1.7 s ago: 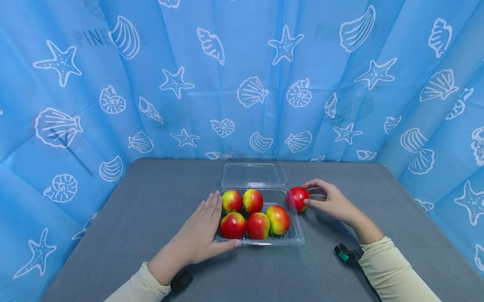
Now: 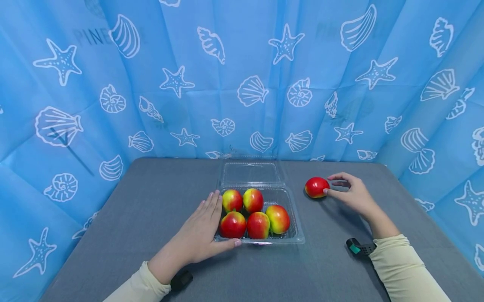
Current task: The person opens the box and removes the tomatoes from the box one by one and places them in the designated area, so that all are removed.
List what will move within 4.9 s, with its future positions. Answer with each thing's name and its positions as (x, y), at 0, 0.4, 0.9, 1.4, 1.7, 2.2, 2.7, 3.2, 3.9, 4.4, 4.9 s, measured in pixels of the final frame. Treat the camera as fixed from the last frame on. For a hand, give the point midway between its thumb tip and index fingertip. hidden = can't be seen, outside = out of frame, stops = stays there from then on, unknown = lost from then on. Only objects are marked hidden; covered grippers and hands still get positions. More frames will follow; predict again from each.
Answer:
red and yellow tomato: (278, 220) (278, 220) (278, 220) (278, 220) (277, 219) (278, 219) (277, 219) (278, 218) (283, 206) (301, 186) (322, 175)
right hand: (331, 184) (320, 183) (299, 196) (286, 213) (282, 217) (281, 220) (281, 220) (282, 219) (290, 204) (309, 184) (330, 172)

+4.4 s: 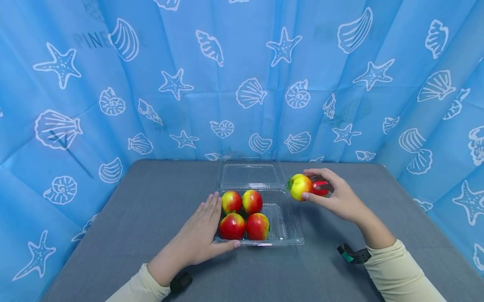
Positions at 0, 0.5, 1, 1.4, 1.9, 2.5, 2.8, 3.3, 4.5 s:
red and yellow tomato: (300, 187) (321, 176) (338, 173) (344, 177) (345, 183) (345, 186) stops
right hand: (308, 184) (329, 173) (348, 169) (353, 173) (353, 178) (353, 181) (355, 182) (355, 184) (351, 187)

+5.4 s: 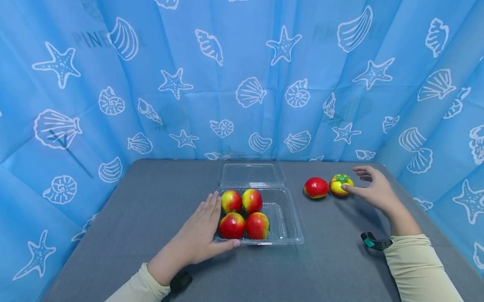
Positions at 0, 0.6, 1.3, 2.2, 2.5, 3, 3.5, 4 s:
right hand: (352, 176) (323, 177) (280, 207) (265, 224) stops

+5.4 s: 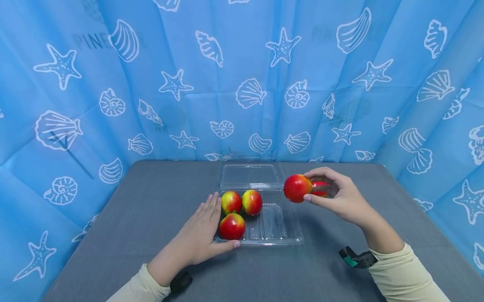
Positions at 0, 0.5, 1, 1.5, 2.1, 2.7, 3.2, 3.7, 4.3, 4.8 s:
red and yellow tomato: (297, 188) (331, 170) (358, 167) (368, 174) (370, 184) (367, 191) (364, 186) stops
right hand: (310, 187) (345, 169) (370, 164) (378, 170) (378, 178) (374, 182) (374, 181) (374, 181) (374, 178) (364, 169)

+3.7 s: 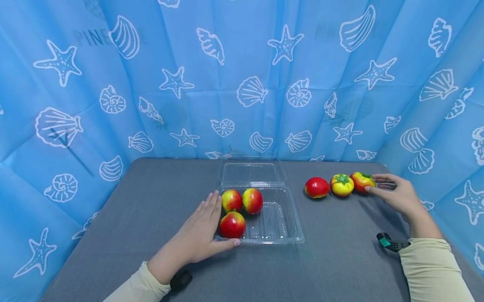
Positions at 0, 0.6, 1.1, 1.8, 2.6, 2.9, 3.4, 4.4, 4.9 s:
right hand: (375, 181) (375, 177) (366, 169) (346, 170) (316, 182) (304, 187) (291, 196) (270, 204) (262, 203)

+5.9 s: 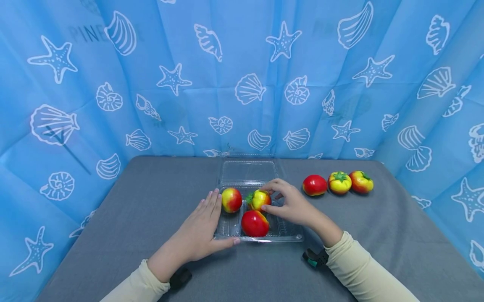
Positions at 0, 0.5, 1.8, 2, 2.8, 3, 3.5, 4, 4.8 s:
red and yellow tomato: (260, 200) (261, 199) (276, 189) (283, 188) (311, 189) (316, 193) (315, 199) (315, 203) (319, 205)
right hand: (265, 200) (267, 198) (287, 188) (295, 186) (324, 189) (329, 192) (328, 197) (328, 201) (333, 203)

